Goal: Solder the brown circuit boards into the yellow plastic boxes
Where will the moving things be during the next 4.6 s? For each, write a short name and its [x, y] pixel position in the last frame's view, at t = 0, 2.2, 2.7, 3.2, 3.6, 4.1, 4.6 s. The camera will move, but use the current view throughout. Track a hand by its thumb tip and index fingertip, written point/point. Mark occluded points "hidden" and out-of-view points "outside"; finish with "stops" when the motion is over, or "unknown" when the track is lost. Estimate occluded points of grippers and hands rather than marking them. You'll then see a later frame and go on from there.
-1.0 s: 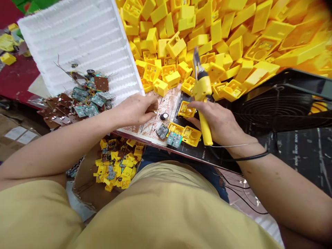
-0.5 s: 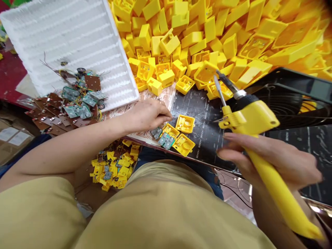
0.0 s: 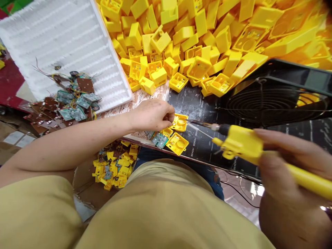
yellow soldering gun: [243, 144] hidden hidden [233, 133] [237, 133] hidden hidden
brown and green circuit board: hidden [163, 116] [159, 126] [157, 123] hidden hidden hidden
left hand: [166, 122]/[167, 123] [156, 116]/[156, 114] [150, 137]/[158, 135] [149, 127]/[147, 125] [166, 120]/[166, 123] [169, 116]/[171, 116] [167, 114]/[167, 116]

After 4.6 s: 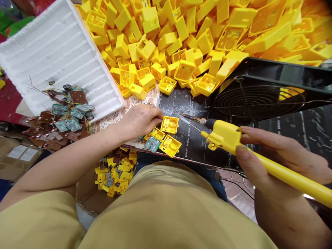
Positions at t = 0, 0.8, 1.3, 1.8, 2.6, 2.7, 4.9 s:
yellow soldering gun: hidden [195, 138] [223, 135] [212, 135] [195, 135] [207, 136] hidden
yellow plastic box: [170, 146] [170, 146] [170, 146] [170, 146] [170, 146] [170, 146] [153, 150]
left hand: [159, 117]/[159, 119] [157, 117]/[159, 119] [156, 117]/[158, 119] [162, 117]/[159, 119] [160, 118]/[159, 119] [161, 118]/[158, 119] [152, 154]/[158, 143]

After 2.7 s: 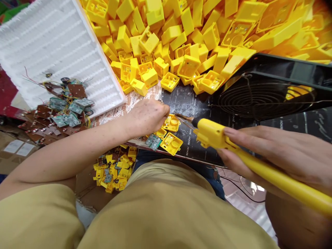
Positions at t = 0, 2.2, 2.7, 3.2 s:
yellow soldering gun: [211, 133] hidden hidden [250, 121]
yellow plastic box: [171, 143] [153, 148] hidden hidden
left hand: [162, 115]/[159, 116] [153, 151]/[158, 141] [161, 85]/[155, 68] [159, 130]/[164, 110]

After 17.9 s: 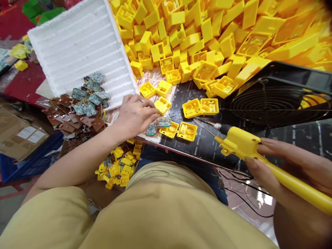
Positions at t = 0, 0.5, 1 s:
yellow soldering gun: [241, 143] [234, 147] [226, 151]
left hand: [159, 113]/[160, 113] [179, 123]/[178, 126] [180, 122]/[178, 126]

